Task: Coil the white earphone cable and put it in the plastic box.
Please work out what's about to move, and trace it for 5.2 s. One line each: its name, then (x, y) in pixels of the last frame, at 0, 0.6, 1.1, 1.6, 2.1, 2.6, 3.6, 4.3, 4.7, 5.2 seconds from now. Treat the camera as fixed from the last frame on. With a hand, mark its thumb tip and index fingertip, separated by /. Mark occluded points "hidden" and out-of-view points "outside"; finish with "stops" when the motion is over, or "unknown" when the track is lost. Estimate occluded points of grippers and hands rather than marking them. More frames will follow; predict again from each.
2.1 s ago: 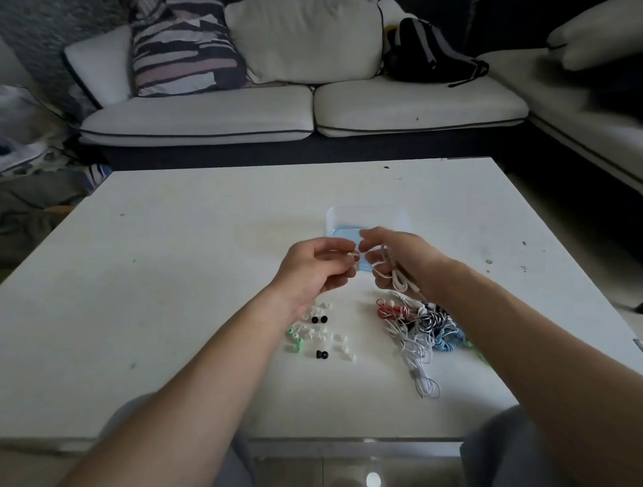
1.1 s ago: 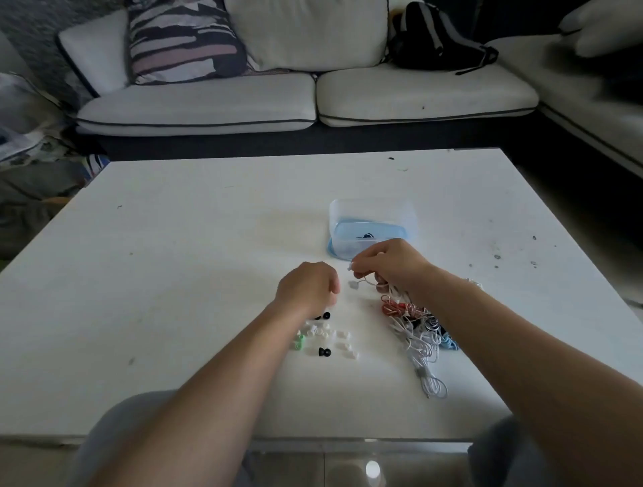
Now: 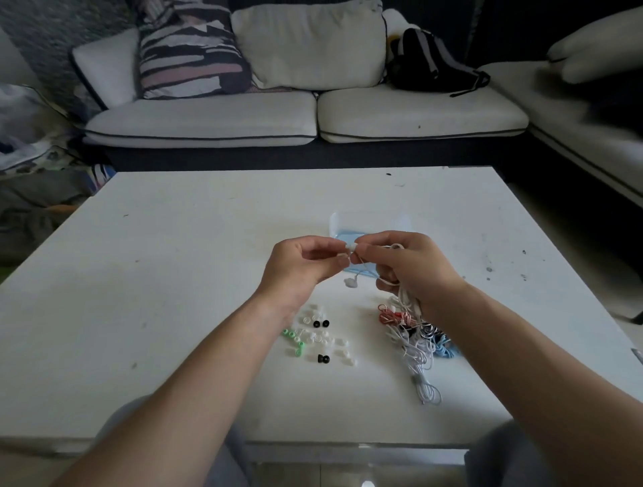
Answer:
white earphones: (394, 278) (394, 282) (396, 283) (402, 284) (407, 285) (407, 285) (408, 284) (413, 280) (411, 281) (391, 285)
white silicone ear tip: (345, 257) (349, 251) (350, 252) (352, 253) (356, 256) (358, 257) (358, 255) (367, 238) (371, 238) hidden
left hand: (346, 263)/(343, 250) (346, 255)/(350, 245) (345, 256)/(349, 245) (350, 257)/(347, 246) (353, 261)/(348, 250) (354, 261)/(351, 250) (354, 262)/(351, 249) (361, 264)/(370, 267) (357, 262)/(366, 259) (351, 261)/(349, 260)
right hand: (359, 251)/(357, 253) (361, 254)/(360, 256) (361, 252)/(361, 257) (364, 255)/(360, 257) (365, 259)/(361, 264) (367, 263)/(364, 264) (369, 260)/(364, 260) (371, 244)/(369, 246) (376, 239)/(369, 242) (366, 257)/(359, 260)

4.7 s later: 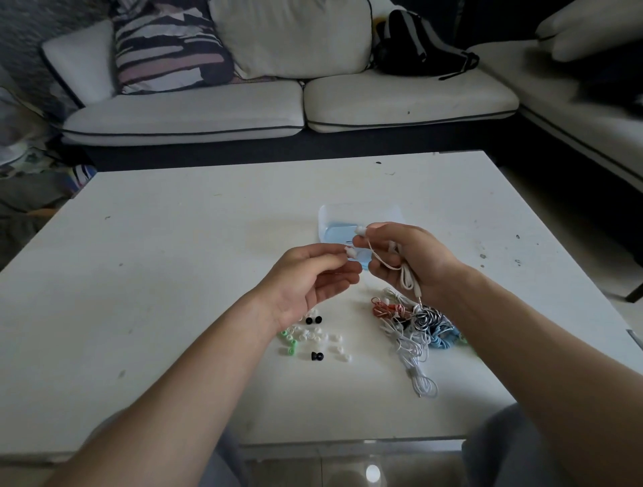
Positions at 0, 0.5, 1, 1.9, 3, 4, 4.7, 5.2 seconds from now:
white earphones: (402, 273) (382, 279) (377, 292) (379, 278) (374, 282) (377, 281) (366, 277) (365, 274)
left hand: (346, 257)/(355, 253) (339, 255)/(338, 255) (315, 272)/(317, 273) (326, 254)/(324, 243) (299, 295)/(312, 292) (294, 315)/(306, 311) (316, 263)/(325, 249) (319, 257)/(318, 243)
right hand: (365, 231)/(358, 235) (355, 251)/(348, 254) (343, 257)/(343, 266) (349, 241)/(347, 246) (344, 259)/(344, 263) (348, 255)/(348, 260) (335, 249)/(336, 251) (334, 250)/(334, 253)

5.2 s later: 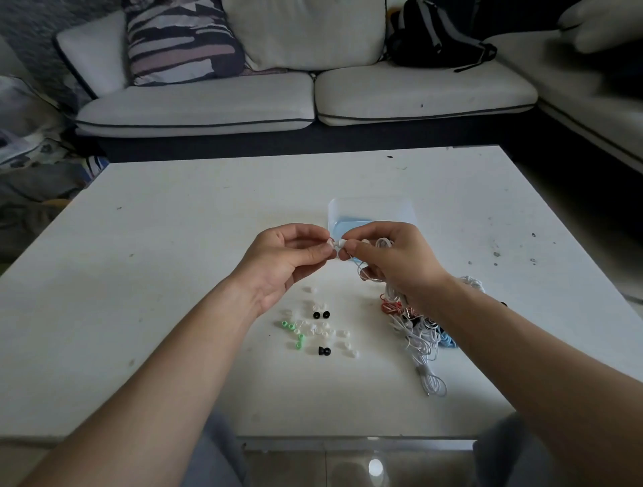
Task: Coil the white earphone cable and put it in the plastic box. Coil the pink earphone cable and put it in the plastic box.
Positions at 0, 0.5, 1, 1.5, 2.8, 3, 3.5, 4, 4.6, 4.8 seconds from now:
white earphones: (376, 269) (377, 270) (379, 270) (379, 269) (371, 215) (372, 216) (381, 230) stops
pink earphones: (392, 305) (392, 305) (392, 305) (392, 305) (392, 305) (392, 305) (392, 305) (392, 303) (394, 283) (388, 275)
left hand: (329, 251)/(327, 237) (326, 249)/(329, 238) (332, 252)/(331, 243) (333, 250)/(334, 242) (364, 215)/(359, 211) (365, 215)/(354, 206) (355, 239)/(363, 240) (340, 276)/(344, 278) (378, 289)/(372, 260) (392, 288)/(388, 271)
right hand: (344, 244)/(344, 247) (347, 244)/(346, 247) (346, 249)/(343, 253) (344, 250)/(345, 255) (373, 205)/(372, 207) (385, 206)/(375, 207) (410, 230)/(394, 232) (399, 301)/(395, 294) (398, 276)/(388, 260) (395, 271)/(385, 256)

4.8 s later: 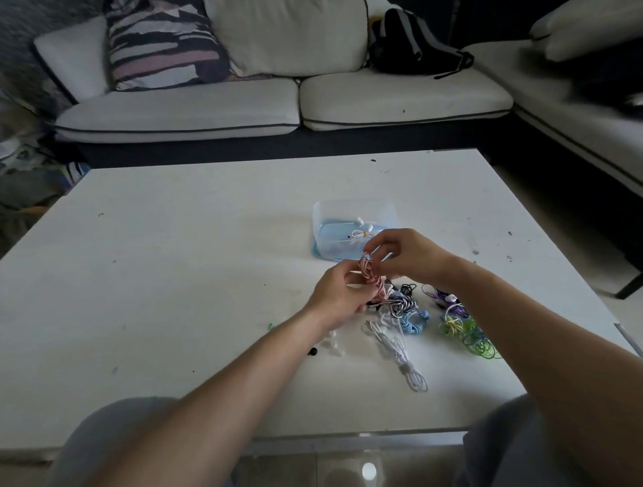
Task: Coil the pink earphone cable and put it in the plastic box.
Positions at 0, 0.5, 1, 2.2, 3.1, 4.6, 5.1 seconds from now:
pink earphones: (371, 274) (361, 272) (353, 257) (308, 242) (346, 275) (357, 298) (354, 298)
black-and-white striped earphones: (400, 303) (386, 292) (405, 293) (401, 309) stops
left hand: (376, 286)/(371, 270) (363, 267)/(363, 265) (352, 247)/(358, 251) (305, 227)/(312, 229) (335, 248)/(343, 257) (300, 277)/(308, 279) (322, 263)/(322, 252)
right hand: (378, 270)/(368, 256) (376, 307)/(375, 288) (403, 305)/(391, 284) (346, 269)/(345, 279) (355, 203)/(345, 201) (333, 262)/(334, 261) (333, 259)/(330, 256)

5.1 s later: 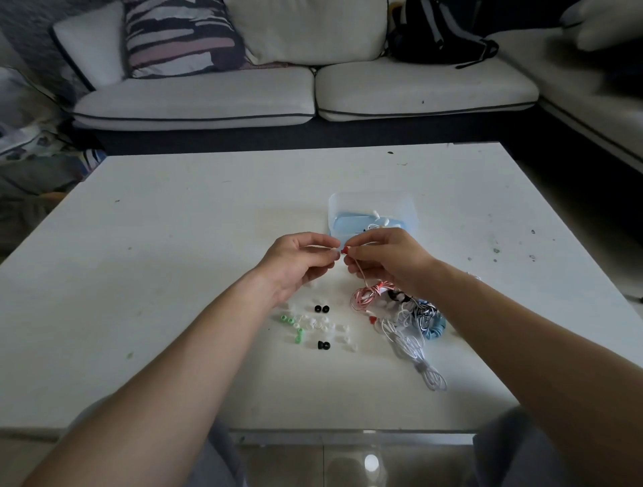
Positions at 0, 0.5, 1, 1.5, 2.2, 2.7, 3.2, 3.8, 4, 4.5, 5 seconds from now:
pink earphones: (371, 293) (371, 292) (372, 291) (356, 292) (362, 290) stops
white silicone ear tip: (338, 251) (337, 251) (340, 250) (343, 247) (345, 248) (345, 246) (346, 247) (347, 247) (348, 247) (348, 246) (347, 241)

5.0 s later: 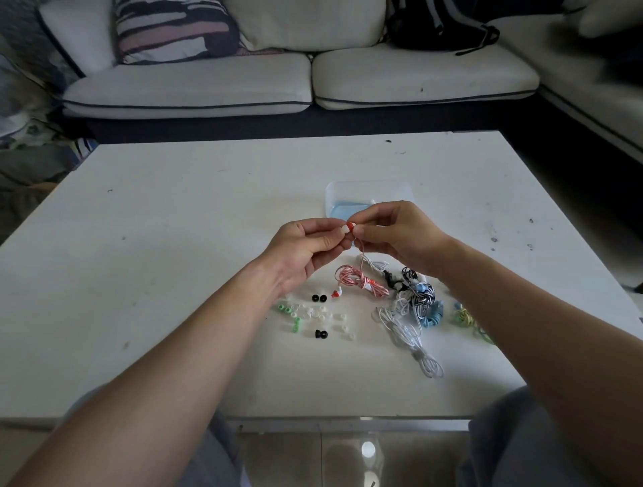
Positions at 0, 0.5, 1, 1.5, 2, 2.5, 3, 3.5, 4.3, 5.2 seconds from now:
pink earphones: (360, 280) (363, 275) (364, 276) (359, 278) (358, 275) (359, 279) (363, 279) (375, 268) (361, 276) (347, 291)
white silicone ear tip: (345, 229) (345, 230) (348, 233) (346, 231) (346, 233) (347, 232) (352, 220) (362, 204) hidden hidden
left hand: (342, 235)/(346, 226) (344, 234)/(347, 227) (346, 238)/(351, 230) (345, 236)/(348, 229) (345, 238)/(348, 230) (347, 238)/(350, 231) (345, 221)/(346, 224) (359, 260)/(362, 253) (355, 238)/(352, 228) (285, 307)/(296, 309)
right hand: (353, 234)/(348, 229) (353, 235)/(352, 227) (356, 237)/(353, 229) (355, 237)/(350, 229) (354, 239)/(352, 230) (352, 238)/(351, 230) (358, 227)/(360, 221) (372, 210)/(365, 194) (373, 211)/(369, 238) (339, 254)/(340, 265)

